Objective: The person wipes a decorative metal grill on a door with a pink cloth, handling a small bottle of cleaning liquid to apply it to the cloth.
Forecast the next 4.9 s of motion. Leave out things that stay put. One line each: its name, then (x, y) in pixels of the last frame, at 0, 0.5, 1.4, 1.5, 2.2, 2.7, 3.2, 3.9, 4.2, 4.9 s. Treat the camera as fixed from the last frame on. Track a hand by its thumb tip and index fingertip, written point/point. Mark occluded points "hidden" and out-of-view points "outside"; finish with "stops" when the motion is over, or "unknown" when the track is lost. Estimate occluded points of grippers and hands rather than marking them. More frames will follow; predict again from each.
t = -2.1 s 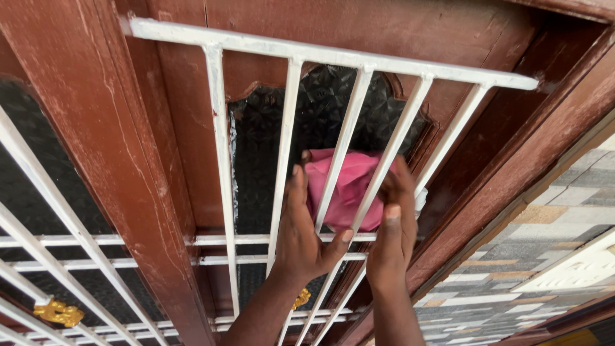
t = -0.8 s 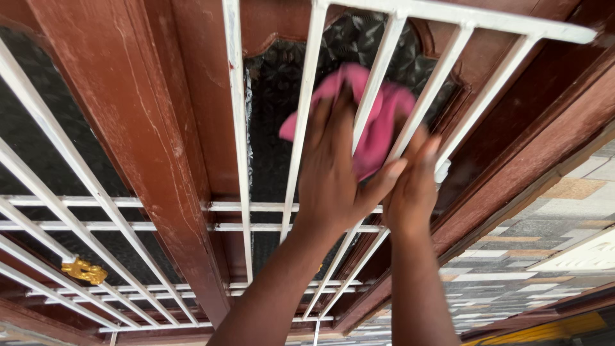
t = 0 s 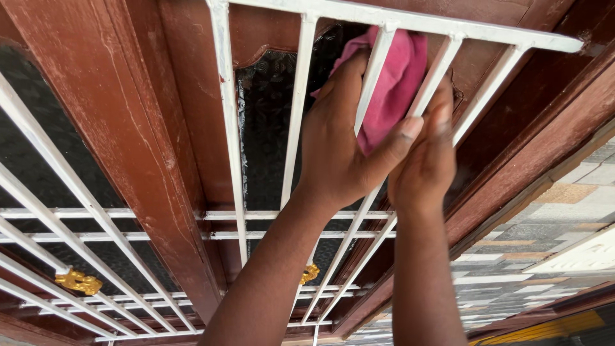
pink cloth: (389, 85) (408, 123) (337, 129) (355, 116) (338, 94) (338, 90) (353, 91) (315, 142) (293, 107) (321, 114)
left hand: (419, 127)/(379, 53) (350, 88)/(396, 88) (390, 181)/(332, 115) (395, 180)/(331, 105) (399, 186)/(339, 97) (406, 149)/(336, 56) (395, 135)/(343, 40) (372, 184)/(300, 119) (390, 118)/(278, 70) (371, 169)/(313, 78)
right hand: (447, 104)/(413, 62) (396, 146)/(434, 102) (456, 149)/(404, 95) (484, 124)/(410, 65) (518, 82)/(389, 51) (446, 166)/(444, 109) (403, 160)/(448, 145) (419, 173)/(437, 163) (414, 173)/(431, 165) (397, 177)/(412, 166)

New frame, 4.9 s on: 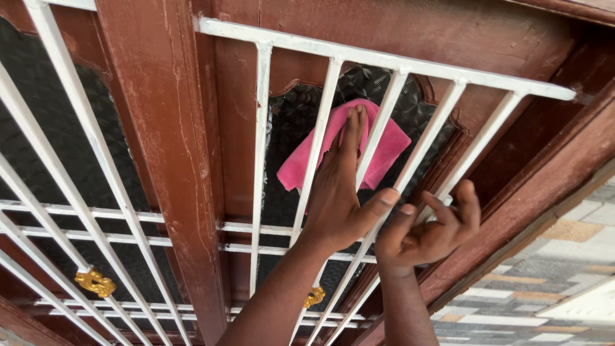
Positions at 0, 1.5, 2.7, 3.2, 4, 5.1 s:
pink cloth: (351, 142) (292, 131) (290, 146) (344, 136) (338, 216) (377, 140)
left hand: (394, 192)/(344, 111) (335, 183)/(301, 108) (348, 189)/(311, 135) (341, 189)/(331, 125) (338, 170)/(325, 217) (324, 152)/(339, 150)
right hand: (416, 204)/(430, 194) (453, 103)/(340, 96) (421, 139)/(344, 133) (422, 153)/(393, 119) (353, 211)/(342, 205) (381, 172)/(401, 126)

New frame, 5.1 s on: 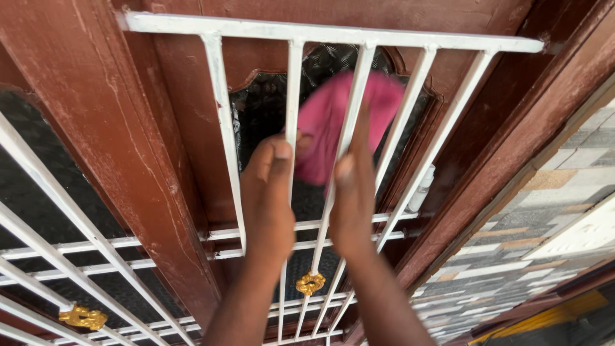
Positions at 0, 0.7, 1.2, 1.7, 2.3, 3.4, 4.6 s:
pink cloth: (341, 120) (336, 116) (377, 87) (346, 87) (394, 112) (409, 120) (375, 192)
left hand: (285, 143)/(304, 136) (337, 166)/(350, 123) (347, 114)/(368, 80) (380, 150)/(358, 69) (320, 106)/(380, 98) (332, 173)/(358, 137) (357, 187)/(348, 197)
right hand: (349, 156)/(364, 102) (355, 152)/(370, 108) (467, 124)/(426, 75) (460, 134)/(412, 70) (411, 163)/(412, 106) (357, 145)/(411, 107) (340, 217)/(371, 190)

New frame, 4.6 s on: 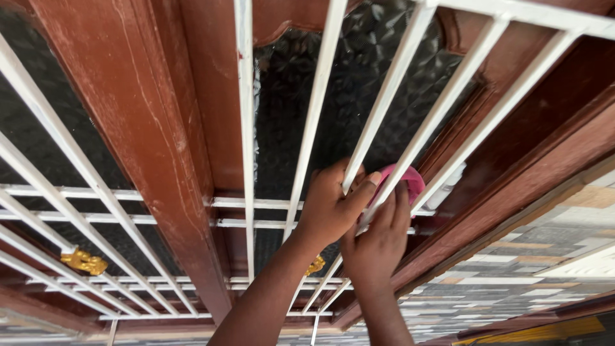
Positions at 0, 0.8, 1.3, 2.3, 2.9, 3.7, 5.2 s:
pink cloth: (396, 187) (374, 141) (382, 131) (385, 136) (434, 111) (415, 152) (404, 158)
left hand: (378, 179)/(366, 189) (374, 191)/(363, 187) (395, 175)/(361, 112) (370, 139)/(375, 145) (374, 62)/(415, 57) (379, 102)/(391, 126) (391, 152)/(404, 91)
right hand: (352, 208)/(392, 185) (405, 170)/(429, 110) (459, 152)/(437, 100) (444, 161)/(435, 124) (460, 153)/(454, 111) (378, 173)/(439, 149) (428, 199)/(445, 157)

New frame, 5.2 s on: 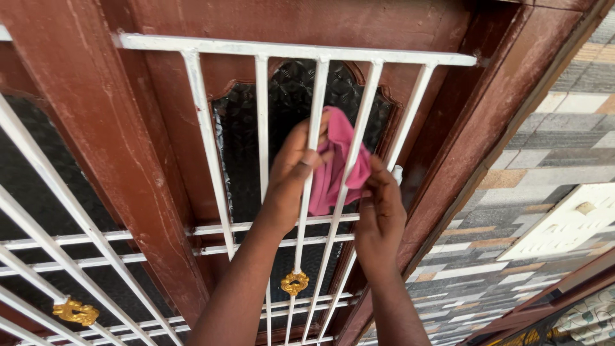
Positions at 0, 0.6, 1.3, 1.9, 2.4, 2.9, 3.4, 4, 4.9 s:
pink cloth: (336, 161) (328, 135) (326, 148) (327, 153) (320, 154) (307, 163) (327, 157) (324, 155) (321, 106)
left hand: (312, 154)/(326, 114) (314, 131)/(307, 69) (297, 152)/(294, 111) (294, 147)/(298, 131) (280, 170)/(284, 135) (286, 154)/(290, 131) (287, 162)/(286, 155) (297, 166)/(278, 140) (372, 133)/(297, 83)
right hand: (365, 191)/(370, 157) (409, 141)/(343, 119) (406, 182)/(380, 114) (388, 187)/(372, 119) (368, 179)/(361, 134) (390, 175)/(352, 150) (417, 172)/(370, 117) (413, 163)/(362, 117) (378, 143)/(364, 102)

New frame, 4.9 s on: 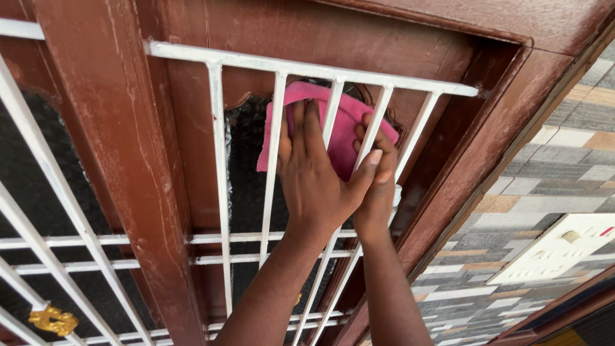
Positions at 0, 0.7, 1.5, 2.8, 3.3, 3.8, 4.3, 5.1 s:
pink cloth: (332, 127) (336, 124) (344, 136) (340, 126) (269, 130) (251, 150) (240, 143) (245, 204)
left hand: (379, 156)/(310, 105) (347, 140)/(323, 95) (367, 164)/(334, 95) (278, 236)/(271, 155) (226, 229)/(240, 159) (295, 209)/(259, 135) (280, 195)/(263, 126) (283, 233)/(248, 194)
right hand: (385, 166)/(371, 126) (331, 197)/(355, 175) (336, 204)/(355, 192) (310, 143)/(348, 111) (326, 125)/(297, 103) (311, 142)/(294, 129) (298, 161)/(308, 147) (300, 171)/(312, 152)

